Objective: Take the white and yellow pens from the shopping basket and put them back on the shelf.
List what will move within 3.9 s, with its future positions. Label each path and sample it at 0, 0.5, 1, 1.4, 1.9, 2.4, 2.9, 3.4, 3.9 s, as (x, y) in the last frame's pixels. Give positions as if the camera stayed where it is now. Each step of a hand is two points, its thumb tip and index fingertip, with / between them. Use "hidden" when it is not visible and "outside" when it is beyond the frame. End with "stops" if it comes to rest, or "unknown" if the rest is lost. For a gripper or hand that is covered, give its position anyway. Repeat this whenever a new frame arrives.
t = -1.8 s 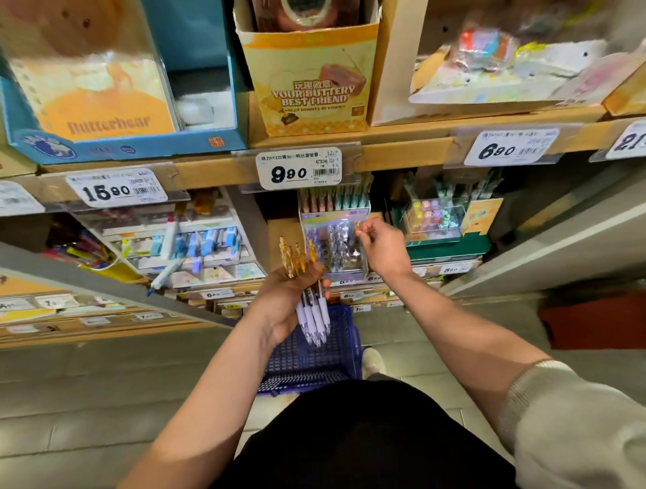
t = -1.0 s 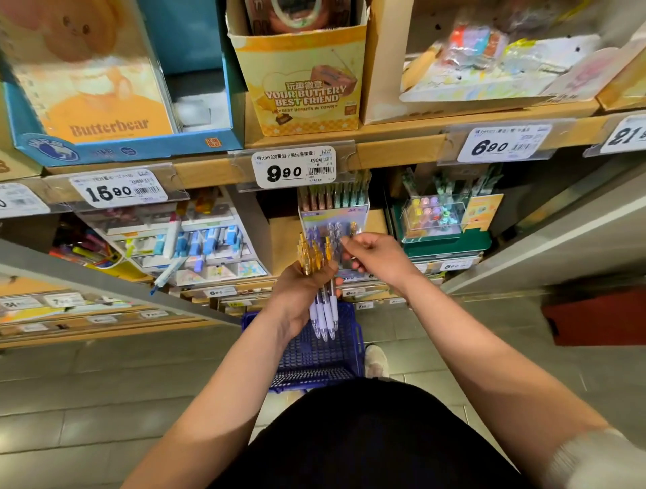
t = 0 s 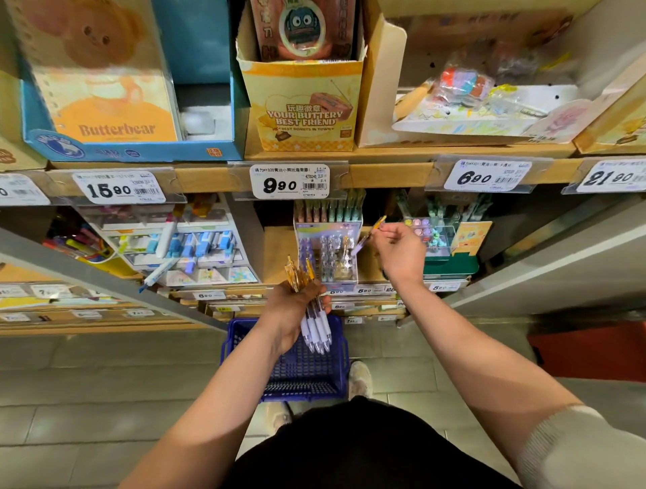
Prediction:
white and yellow pen: (367, 236) (346, 253) hidden hidden hidden hidden hidden hidden hidden
white and yellow pen: hidden hidden hidden (333, 289) (358, 243) (346, 259) hidden hidden hidden
white and yellow pen: hidden hidden hidden hidden hidden hidden (322, 299) (333, 291) (372, 248)
left hand: (319, 285)/(321, 285) (316, 285)/(315, 285) (321, 278)/(321, 278) (330, 276)/(332, 277) (323, 280)/(323, 281) (319, 282)/(321, 283) (323, 277)/(327, 280) (329, 274)/(336, 278) (325, 277)/(328, 283)
right hand: (374, 232)/(377, 231) (355, 247)/(353, 249) (337, 270)/(337, 278) (333, 271)/(333, 268) (365, 239)/(368, 238) (350, 256)/(350, 261) (345, 259)/(346, 270) (340, 273)/(331, 268) (383, 240)/(387, 235)

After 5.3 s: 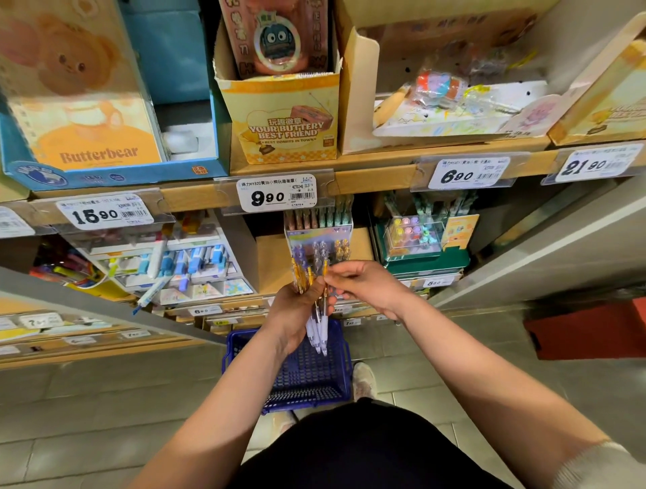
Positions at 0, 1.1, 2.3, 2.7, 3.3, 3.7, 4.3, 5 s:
white and yellow pen: (325, 297) (346, 272) hidden hidden hidden hidden hidden hidden
white and yellow pen: hidden hidden (367, 259) (356, 255) (349, 275) hidden hidden hidden
white and yellow pen: hidden hidden hidden hidden (315, 296) (323, 295) (360, 259) (341, 272)
left hand: (323, 278)/(330, 283) (306, 288)/(310, 287) (316, 280)/(324, 285) (316, 290)/(323, 287) (320, 287)/(319, 287) (327, 288)/(330, 286) (305, 282)/(308, 288) (307, 293)/(305, 286)
right hand: (326, 279)/(322, 276) (343, 266)/(342, 271) (381, 250)/(381, 244) (367, 251)/(368, 245) (352, 266)/(350, 269) (340, 265)/(339, 276) (371, 254)/(373, 254) (341, 273)/(346, 276)

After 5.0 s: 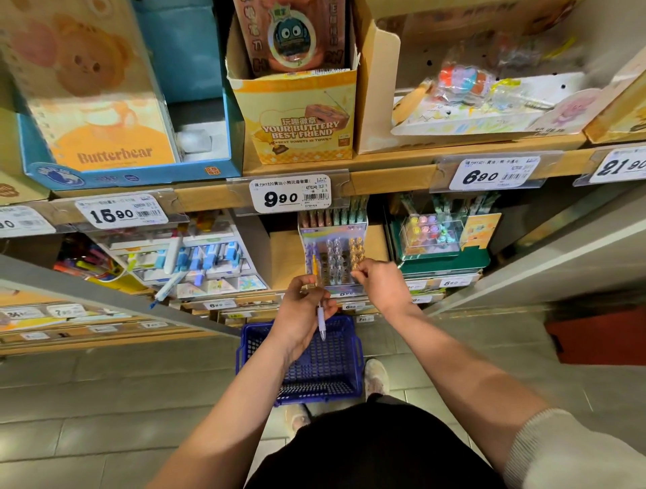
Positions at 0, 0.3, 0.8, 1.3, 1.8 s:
white and yellow pen: (319, 299) (327, 292) (363, 278) (378, 262) (365, 275)
left hand: (321, 291)/(320, 284) (333, 288)/(330, 282) (357, 282)/(359, 282) (323, 280)/(329, 279) (315, 281)/(320, 280)
right hand: (355, 272)/(361, 274) (363, 280)/(366, 284) (377, 264)/(376, 260) (385, 258)/(389, 256) (365, 274)/(367, 275)

